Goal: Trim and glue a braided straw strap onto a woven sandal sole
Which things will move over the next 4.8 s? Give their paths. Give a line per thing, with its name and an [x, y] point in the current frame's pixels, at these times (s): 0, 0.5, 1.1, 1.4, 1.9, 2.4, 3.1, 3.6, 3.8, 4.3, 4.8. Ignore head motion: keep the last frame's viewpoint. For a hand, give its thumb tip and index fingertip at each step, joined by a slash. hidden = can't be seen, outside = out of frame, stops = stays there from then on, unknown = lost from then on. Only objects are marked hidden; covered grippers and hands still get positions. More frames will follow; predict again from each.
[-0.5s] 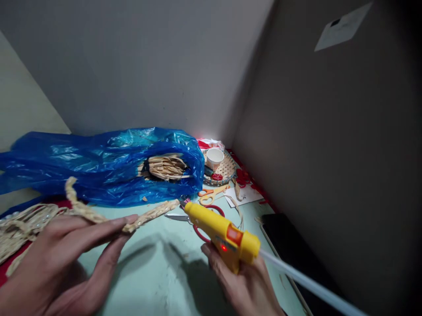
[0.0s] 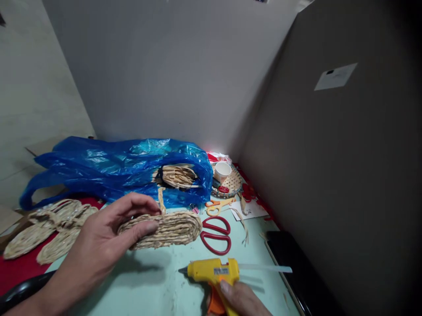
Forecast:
woven straw sandal sole with braided end: [160, 231] [172, 257] [179, 269] [181, 268] [181, 269] [179, 265] [178, 258] [178, 250] [182, 248] [190, 250] [203, 267]
left hand: [159, 219]/[154, 212] [171, 237]/[175, 233] [181, 248]/[184, 249] [178, 249]/[185, 252] [180, 247]/[186, 254] [179, 244]/[182, 249] [173, 241]/[177, 241] [174, 237]/[182, 236] [171, 238]/[180, 235] [178, 240]/[190, 234] [208, 244]/[213, 232]

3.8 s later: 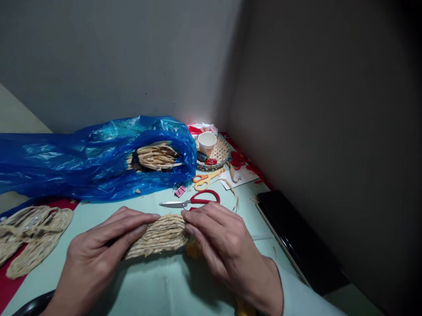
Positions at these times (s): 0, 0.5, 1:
woven straw sandal sole with braided end: [156, 236] [162, 237] [175, 254]
left hand: [145, 226]/[154, 221] [150, 228]/[162, 219] [184, 227]/[190, 212]
right hand: [189, 228]/[179, 220] [189, 230]/[180, 218] [202, 224]/[191, 213]

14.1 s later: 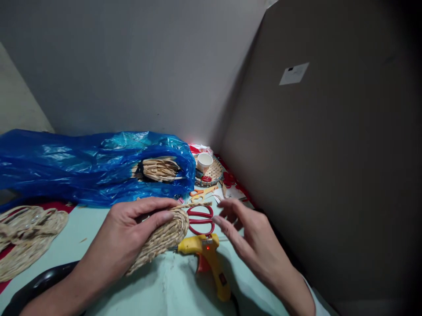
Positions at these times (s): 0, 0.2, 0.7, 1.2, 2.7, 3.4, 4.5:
woven straw sandal sole with braided end: [159, 239] [160, 239] [165, 232] [167, 230] [171, 243] [173, 246] [185, 254]
left hand: [178, 211]/[181, 208] [179, 213]/[182, 209] [178, 208]/[179, 203] [175, 208]/[178, 203] [187, 211]/[180, 204] [184, 212]/[176, 209] [191, 219]/[187, 218]
right hand: [212, 220]/[213, 218] [201, 211]/[197, 206] [203, 220]/[192, 212] [198, 222]/[190, 217] [193, 226]/[183, 214] [185, 224]/[177, 216] [186, 225]/[187, 222]

